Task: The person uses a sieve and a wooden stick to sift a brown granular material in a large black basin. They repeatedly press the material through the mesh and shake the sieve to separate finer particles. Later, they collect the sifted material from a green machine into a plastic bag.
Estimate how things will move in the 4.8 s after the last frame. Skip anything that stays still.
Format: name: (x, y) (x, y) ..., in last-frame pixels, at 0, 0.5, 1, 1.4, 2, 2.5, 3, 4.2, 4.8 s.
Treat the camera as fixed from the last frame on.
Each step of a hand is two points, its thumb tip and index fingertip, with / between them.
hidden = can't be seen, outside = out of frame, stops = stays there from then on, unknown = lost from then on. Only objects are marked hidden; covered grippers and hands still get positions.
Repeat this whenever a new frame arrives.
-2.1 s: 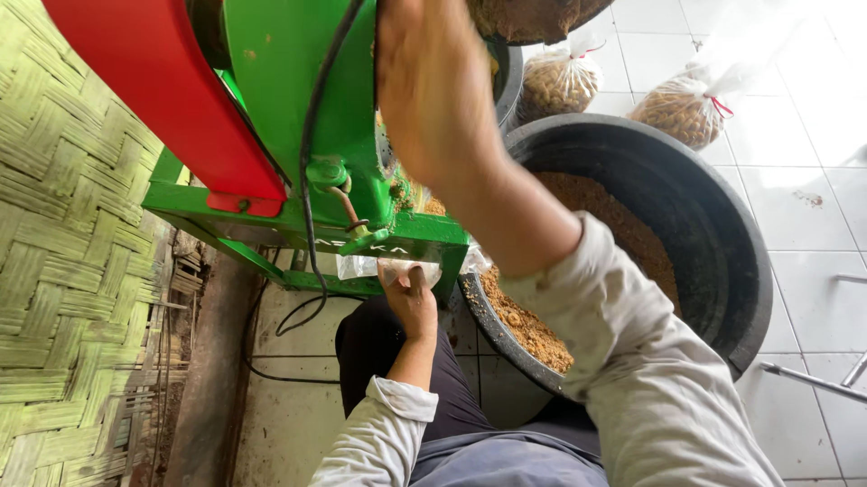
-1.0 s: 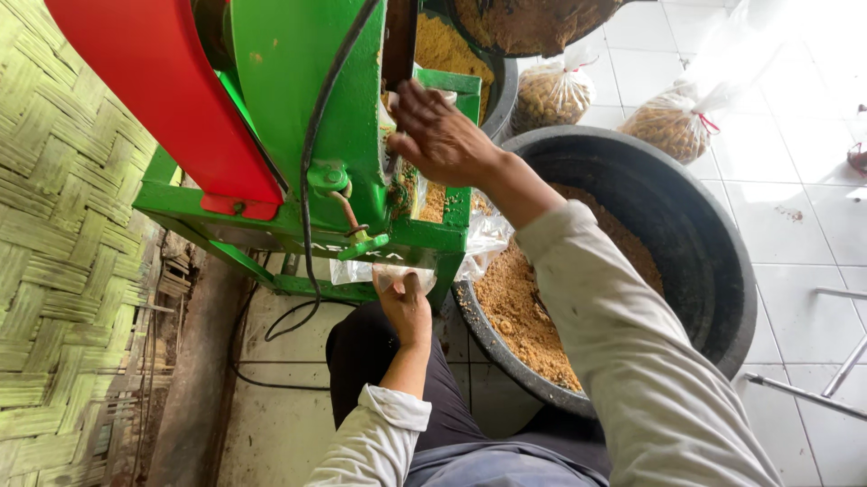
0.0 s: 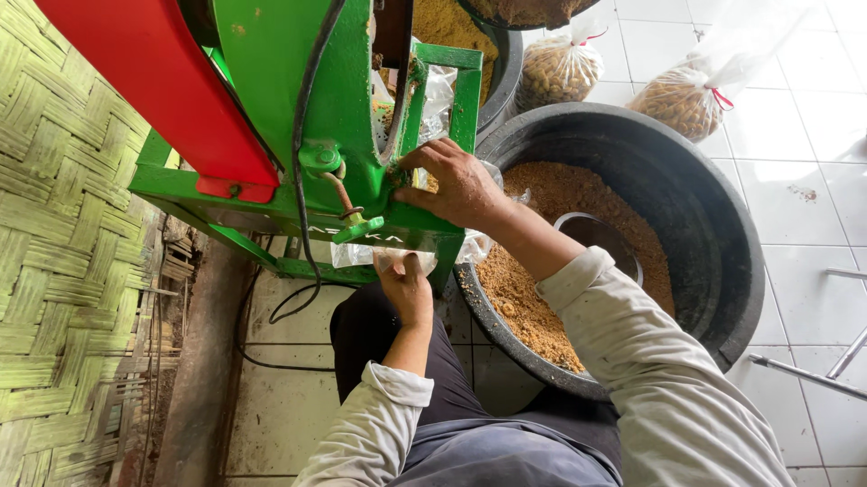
clear plastic bag: (424, 181) (428, 191) (432, 183) (433, 182) (432, 184) (433, 185) (434, 184) (468, 254) (432, 171)
right hand: (399, 198)/(404, 167) (423, 158)/(413, 152) (417, 67)/(416, 48) (416, 72)/(416, 30) (438, 87)/(411, 58) (422, 58)/(417, 20) (440, 118)/(403, 86) (408, 194)/(398, 189) (428, 249)/(394, 220)

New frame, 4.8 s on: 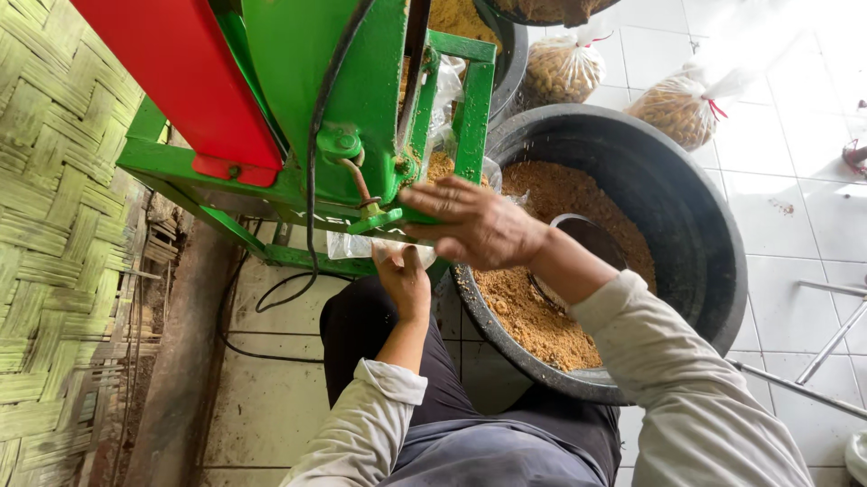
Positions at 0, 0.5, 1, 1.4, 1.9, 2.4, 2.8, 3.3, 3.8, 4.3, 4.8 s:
clear plastic bag: (439, 168) (440, 179) (440, 177) (439, 178) (439, 183) (437, 187) (438, 181) (440, 180) (470, 200) (479, 202) (498, 190)
left hand: (410, 248)/(395, 235) (414, 251)/(403, 243) (411, 250)/(395, 238) (411, 250)/(402, 243) (408, 249)/(402, 245) (409, 247)/(419, 254) (409, 244)/(414, 248) (405, 252)/(360, 244) (392, 258)/(376, 253) (397, 245)/(392, 244) (411, 236)/(406, 227)
right hand: (442, 248)/(407, 216) (454, 126)/(456, 102) (449, 54)/(447, 17) (453, 45)/(444, 20) (437, 76)/(429, 43) (446, 123)/(414, 94) (445, 140)/(411, 136) (476, 189)/(511, 165) (476, 172)/(474, 172) (525, 203)/(523, 203) (468, 253)/(473, 191)

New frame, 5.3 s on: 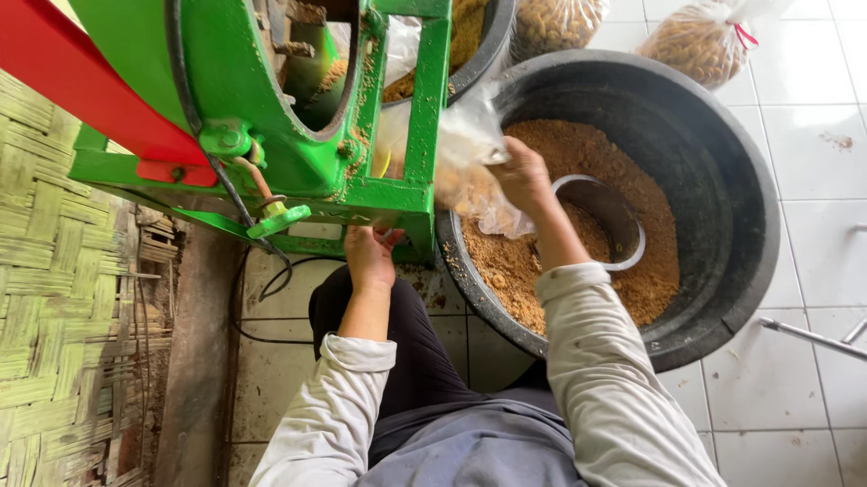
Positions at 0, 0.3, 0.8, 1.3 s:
clear plastic bag: (467, 165) (581, 156) (608, 192) (658, 171)
left hand: (367, 215)/(373, 208) (400, 226)/(405, 231) (501, 267)/(497, 255) (598, 139)/(603, 127)
right hand: (493, 152)/(487, 148) (604, 183)/(599, 170) (623, 228)/(614, 232) (635, 232)/(640, 212)

